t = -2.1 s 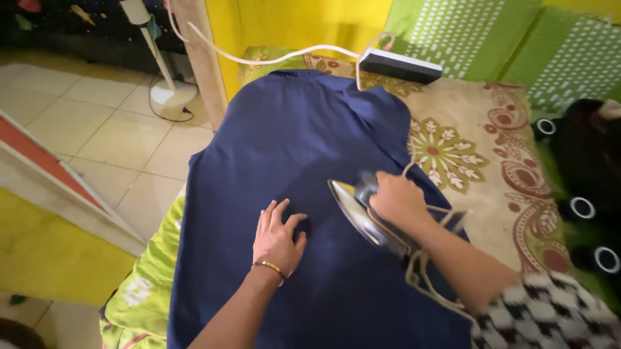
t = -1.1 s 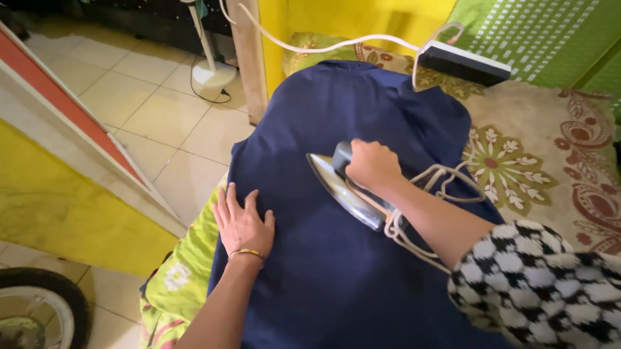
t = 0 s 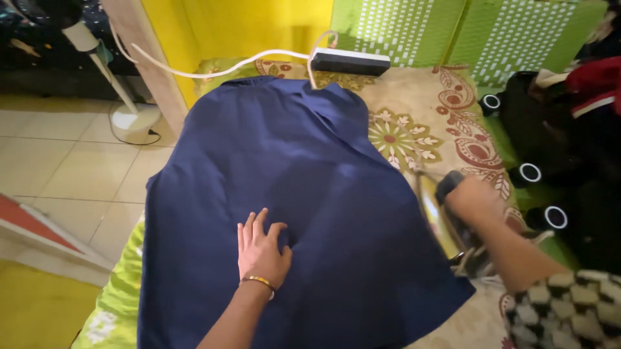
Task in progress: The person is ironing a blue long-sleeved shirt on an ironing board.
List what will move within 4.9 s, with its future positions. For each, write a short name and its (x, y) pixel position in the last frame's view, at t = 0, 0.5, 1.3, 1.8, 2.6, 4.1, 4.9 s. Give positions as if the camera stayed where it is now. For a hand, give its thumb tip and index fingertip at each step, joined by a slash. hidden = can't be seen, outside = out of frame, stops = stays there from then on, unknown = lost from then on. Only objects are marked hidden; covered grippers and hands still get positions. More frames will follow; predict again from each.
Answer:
clothes iron with gray handle: (448, 219) (471, 180) (471, 180) (471, 180) (485, 211) (310, 200) (324, 165)
navy blue shirt: (281, 218) (281, 218) (306, 229) (305, 238) (293, 240) (278, 231) (278, 231)
left hand: (285, 248)/(284, 223) (201, 233)/(173, 218) (148, 245)/(162, 236) (189, 287)/(131, 270) (359, 295)/(344, 265) (256, 217)/(244, 194) (256, 209)/(238, 182)
right hand: (455, 193)/(465, 189) (400, 159)/(412, 148) (424, 166)/(417, 163) (445, 204)/(446, 202) (488, 185)/(493, 185) (314, 174)/(320, 168) (327, 143)/(336, 143)

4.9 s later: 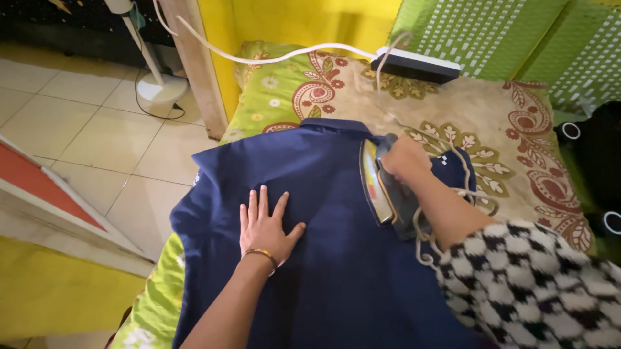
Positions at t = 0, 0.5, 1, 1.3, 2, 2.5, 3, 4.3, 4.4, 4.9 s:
clothes iron with gray handle: (386, 186) (341, 201) (312, 255) (306, 233) (269, 259) (294, 189) (274, 214) (400, 195) (397, 194) (420, 220)
left hand: (302, 226)/(284, 191) (257, 235)/(238, 210) (206, 256)/(164, 255) (191, 243)/(180, 255) (190, 246)/(183, 254) (215, 239)/(168, 228) (215, 230)/(179, 223) (328, 223)/(318, 202) (328, 224)/(318, 203) (338, 227)/(330, 207)
right hand: (387, 158)/(396, 158) (341, 173)/(344, 163) (318, 228)/(317, 216) (302, 201)/(304, 194) (270, 229)/(269, 217) (294, 158)/(297, 149) (273, 181)/(276, 172) (401, 166)/(410, 163) (397, 164)/(408, 157) (418, 195)/(432, 181)

